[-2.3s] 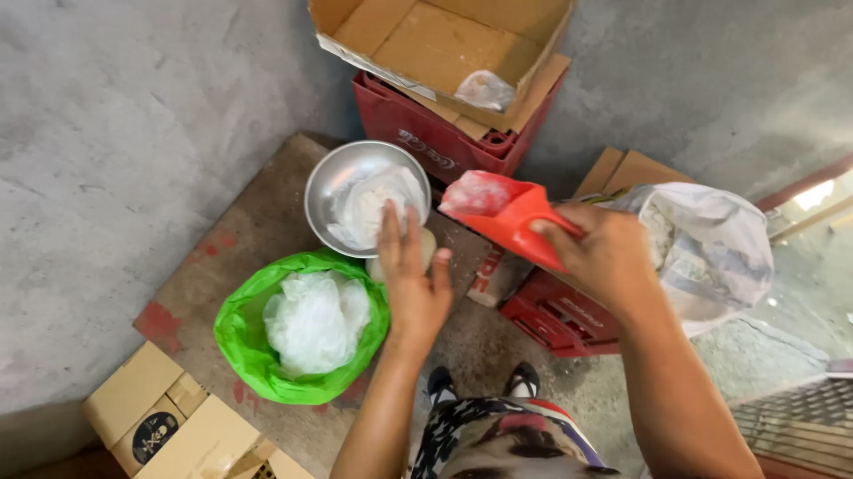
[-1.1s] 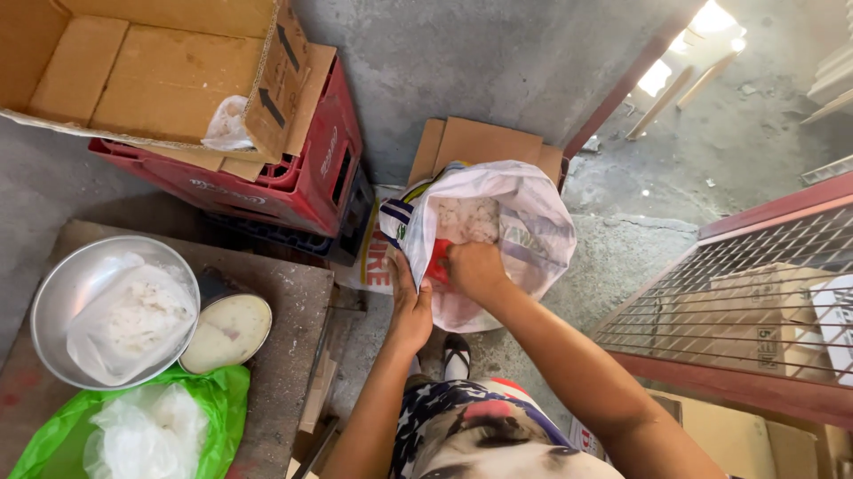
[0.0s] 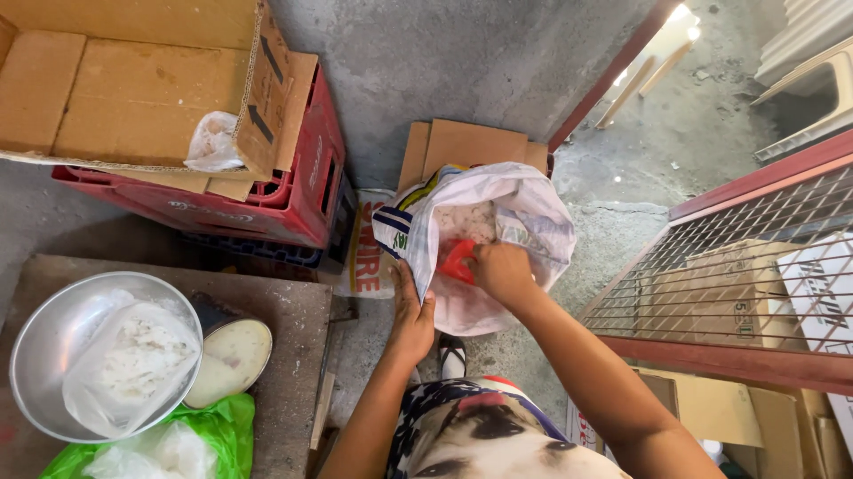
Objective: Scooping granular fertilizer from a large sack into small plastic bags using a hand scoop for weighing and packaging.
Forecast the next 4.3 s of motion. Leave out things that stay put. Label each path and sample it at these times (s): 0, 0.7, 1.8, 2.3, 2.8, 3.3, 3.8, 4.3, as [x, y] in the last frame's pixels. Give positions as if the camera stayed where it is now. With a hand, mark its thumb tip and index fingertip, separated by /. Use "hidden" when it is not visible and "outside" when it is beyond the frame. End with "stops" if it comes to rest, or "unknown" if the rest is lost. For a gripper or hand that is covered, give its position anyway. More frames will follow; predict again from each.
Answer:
red plastic hand scoop: [457, 261] [480, 268] [468, 261] [476, 275] [468, 267] [513, 276] [434, 300] [121, 380]
small clear plastic bag of fertilizer: [132, 365] [132, 365] [132, 365] [132, 365] [132, 365] [132, 365] [132, 365] [126, 338]
left hand: [430, 292]/[399, 262] [431, 292]/[402, 260] [430, 291]/[400, 259] [436, 291]/[404, 259] [440, 297]/[404, 263] [439, 305]/[400, 268] [296, 371]/[246, 345] [120, 406]/[76, 386]
right hand: [466, 262]/[481, 262] [484, 266]/[501, 267] [477, 262]/[495, 262] [484, 277]/[501, 278] [475, 270]/[489, 270] [541, 288]/[550, 277] [479, 306]/[482, 282] [145, 382]/[171, 352]

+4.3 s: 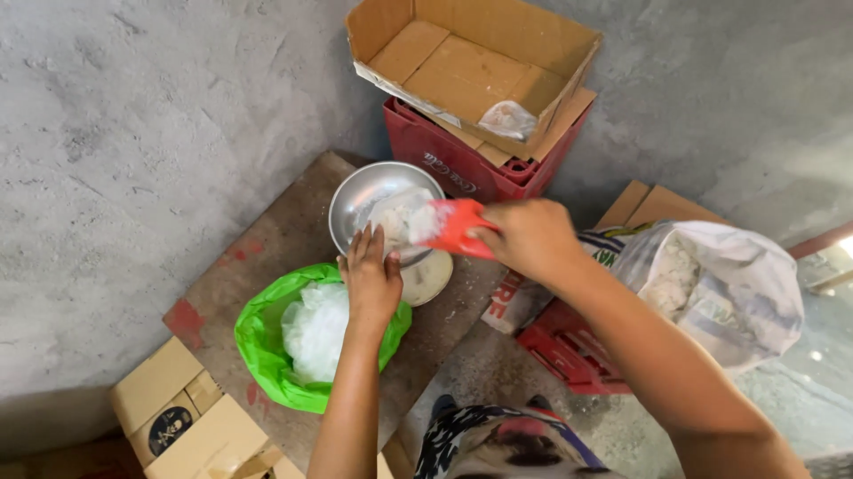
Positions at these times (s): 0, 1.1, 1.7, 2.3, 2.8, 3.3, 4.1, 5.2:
red plastic hand scoop: [456, 226] [716, 278] [699, 301] [655, 341] [660, 340] [664, 343] [700, 324] [650, 340]
large open white fertilizer sack: [706, 293] [706, 293] [716, 313] [694, 303] [695, 299] [692, 301] [683, 307] [692, 309]
left hand: [392, 256]/[380, 228] [591, 282]/[572, 237] [637, 308]/[612, 270] [630, 311]/[613, 273] [627, 305]/[611, 271] [638, 330]/[602, 273] [615, 353]/[617, 368] [627, 328]/[608, 285]
right hand: [471, 235]/[489, 228] [765, 296]/[777, 286] [720, 305]/[730, 317] [676, 339]/[685, 344] [679, 331]/[687, 341] [682, 343]/[690, 349] [716, 321]/[731, 335] [665, 347]/[681, 355]

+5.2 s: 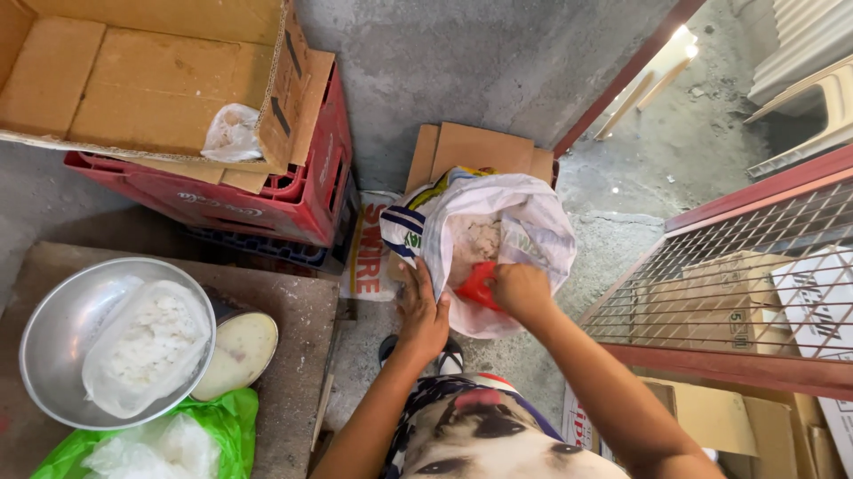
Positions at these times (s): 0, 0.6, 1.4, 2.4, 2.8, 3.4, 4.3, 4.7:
red plastic hand scoop: [477, 285] [475, 275] [480, 272] [488, 270] [509, 276] [469, 272] [158, 334] [448, 266]
small clear plastic bag of fertilizer: [147, 346] [147, 346] [147, 346] [147, 346] [147, 346] [147, 346] [60, 380] [104, 409]
large open white fertilizer sack: [488, 253] [493, 249] [501, 250] [509, 245] [509, 249] [487, 272] stops
left hand: [447, 294]/[415, 260] [448, 287]/[417, 253] [447, 291]/[416, 260] [459, 291]/[425, 263] [450, 295]/[420, 267] [317, 329]/[274, 301] [74, 436]/[9, 423] [348, 361]/[318, 333]
right hand: [490, 287]/[505, 285] [486, 273]/[501, 271] [496, 273]/[506, 270] [497, 273]/[511, 271] [534, 280]/[539, 269] [519, 277]/[514, 254] [191, 321]/[201, 296] [489, 267]/[490, 254]

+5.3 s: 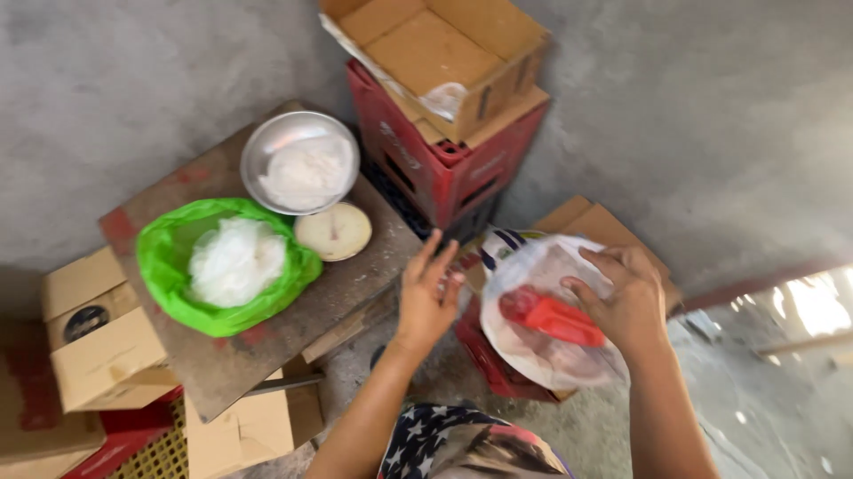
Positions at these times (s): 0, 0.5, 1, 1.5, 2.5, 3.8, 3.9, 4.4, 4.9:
small clear plastic bag of fertilizer: [305, 172] [305, 172] [308, 112] [206, 118] [224, 312] [263, 347] [262, 342] [237, 362] [257, 361]
green bag holding clear plastic bags: [227, 263] [227, 263] [227, 263] [227, 263] [227, 263] [227, 263] [227, 263] [231, 261] [175, 248]
left hand: [459, 276]/[454, 244] [286, 201]/[293, 166] [277, 128]/[277, 118] [154, 131]/[147, 116] [196, 330]/[195, 328] [263, 340]/[262, 339] [264, 340]/[261, 340] [226, 364]/[242, 365] [246, 352]/[249, 358]
right hand: [565, 284]/[583, 251] [348, 189]/[343, 158] [342, 88]/[334, 81] [247, 76]/[225, 64] [282, 319]/[215, 289] [249, 317]/[242, 316] [256, 331]/[260, 326] [273, 298]/[231, 329] [265, 325]/[269, 324]

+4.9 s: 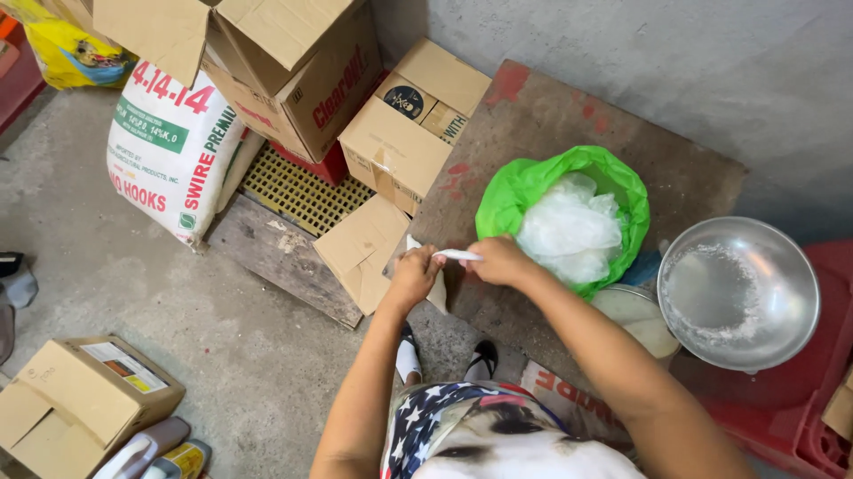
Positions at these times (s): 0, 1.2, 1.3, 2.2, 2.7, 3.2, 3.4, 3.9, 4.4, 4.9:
small clear plastic bag of fertilizer: [437, 270] [531, 295] [489, 306] [476, 258] [458, 265] [466, 269] [468, 271] [476, 269] [452, 264] [359, 226]
left hand: [443, 258]/[437, 260] [481, 284]/[483, 278] [470, 278]/[473, 272] [463, 254]/[465, 255] [457, 259]/[460, 260] [463, 275]/[460, 264] [457, 269]/[454, 264] [462, 271]/[461, 266] [432, 263]/[428, 257] [324, 224]/[318, 218]
right hand: [471, 258]/[472, 258] [484, 260]/[478, 254] [506, 253]/[500, 252] [467, 270]/[473, 263] [467, 265]/[471, 257] [473, 267]/[474, 259] [478, 271]/[481, 263] [485, 279]/[490, 267] [474, 265]/[477, 261] [390, 228]/[391, 226]

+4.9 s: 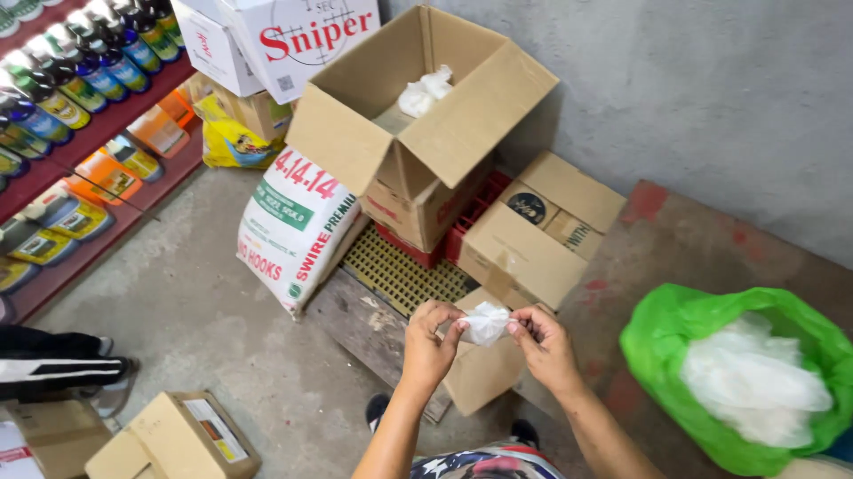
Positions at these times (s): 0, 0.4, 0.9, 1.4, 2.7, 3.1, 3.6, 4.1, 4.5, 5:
small clear plastic bag of fertilizer: [485, 323] [382, 300] [374, 236] [361, 134] [371, 112] [371, 112] [371, 112] hidden hidden hidden
left hand: [465, 323]/[460, 318] [351, 289]/[347, 282] [340, 218]/[337, 209] [331, 104]/[331, 99] [365, 88]/[372, 74] [391, 92]/[407, 75] [402, 228]/[426, 221] [416, 355]/[444, 365] outside outside
right hand: [511, 325]/[510, 324] [413, 297]/[413, 294] [405, 237]/[406, 235] [387, 141]/[390, 139] [377, 100]/[387, 89] [391, 113]/[410, 103] [400, 234]/[424, 243] [423, 376]/[445, 397] outside outside

